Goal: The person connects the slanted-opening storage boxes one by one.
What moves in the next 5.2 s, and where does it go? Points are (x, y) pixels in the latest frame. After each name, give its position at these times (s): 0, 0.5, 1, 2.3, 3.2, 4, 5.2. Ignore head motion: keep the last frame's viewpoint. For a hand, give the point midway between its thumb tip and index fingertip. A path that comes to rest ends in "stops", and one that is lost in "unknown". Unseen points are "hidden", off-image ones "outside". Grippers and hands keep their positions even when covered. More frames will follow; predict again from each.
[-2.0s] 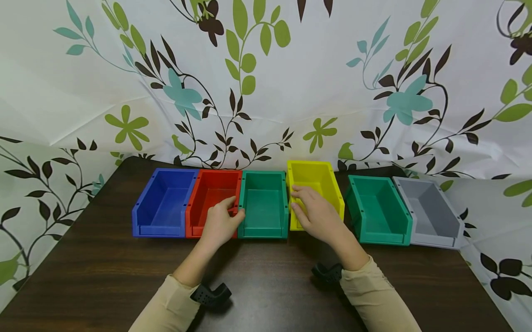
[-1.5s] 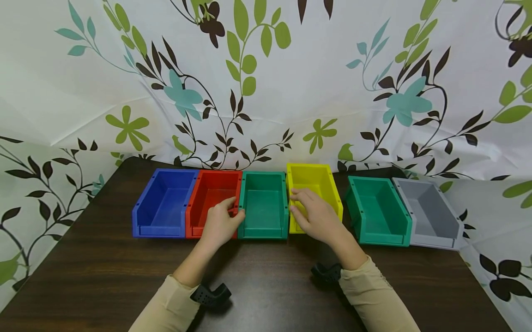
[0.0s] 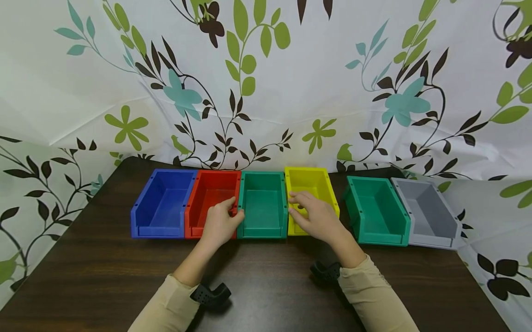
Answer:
blue storage box: (164, 203) (164, 203) (164, 203) (143, 196) (110, 200) (108, 198) (115, 200)
red storage box: (212, 203) (212, 203) (212, 203) (189, 198) (159, 200) (157, 201) (166, 202)
green storage box: (263, 205) (263, 205) (263, 205) (239, 201) (210, 202) (204, 202) (213, 203)
yellow storage box: (311, 201) (310, 202) (309, 203) (286, 202) (257, 202) (253, 205) (263, 205)
green storage box: (377, 211) (377, 211) (377, 211) (379, 210) (368, 209) (344, 207) (317, 201)
left hand: (236, 205) (235, 205) (236, 205) (208, 198) (184, 192) (226, 200) (237, 204)
right hand: (287, 208) (286, 211) (285, 213) (353, 188) (383, 194) (356, 194) (338, 190)

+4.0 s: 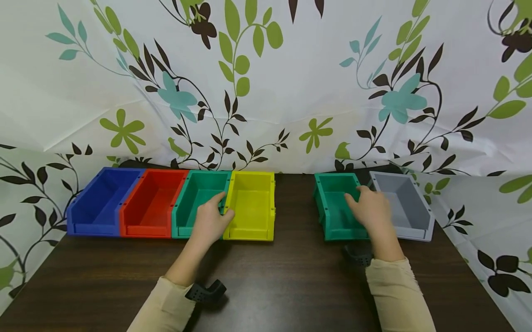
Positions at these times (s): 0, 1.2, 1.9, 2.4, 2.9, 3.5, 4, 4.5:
blue storage box: (104, 202) (111, 204) (115, 205) stops
red storage box: (154, 204) (163, 205) stops
green storage box: (201, 204) (210, 205) (215, 206) stops
yellow storage box: (250, 206) (261, 206) (265, 206) stops
green storage box: (342, 207) (314, 201) (317, 196) (317, 195) (317, 197) (316, 197) (315, 205) (314, 206)
left hand: (224, 202) (234, 205) (238, 207) stops
right hand: (354, 192) (336, 190) (340, 186) (340, 185) (339, 186) (333, 184) (297, 202) (335, 195)

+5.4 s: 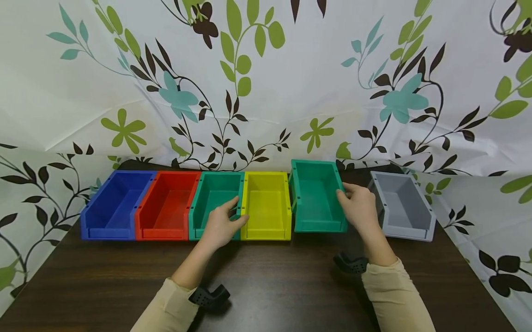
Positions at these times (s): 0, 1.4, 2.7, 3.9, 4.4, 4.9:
blue storage box: (116, 205) (116, 205) (116, 205) (114, 206) (108, 202) (106, 197)
red storage box: (168, 206) (168, 206) (168, 206) (165, 206) (157, 203) (153, 199)
green storage box: (216, 206) (216, 206) (216, 206) (214, 206) (205, 203) (199, 202)
yellow storage box: (267, 206) (267, 206) (267, 206) (265, 206) (255, 205) (246, 203)
green storage box: (318, 196) (317, 197) (314, 203) (312, 206) (303, 206) (295, 207)
left hand: (240, 207) (240, 207) (240, 207) (235, 208) (225, 205) (224, 201)
right hand: (341, 187) (291, 205) (288, 210) (291, 210) (335, 187) (378, 182)

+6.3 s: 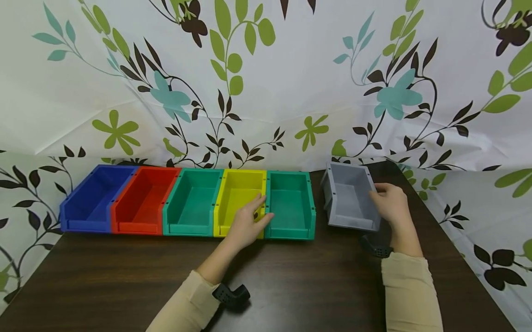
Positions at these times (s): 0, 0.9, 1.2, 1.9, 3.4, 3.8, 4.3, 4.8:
gray storage box: (351, 196) (345, 195) (344, 196) (343, 197) (341, 198) (341, 199) stops
right hand: (376, 188) (369, 185) (368, 185) (354, 181) (318, 199) (317, 200) stops

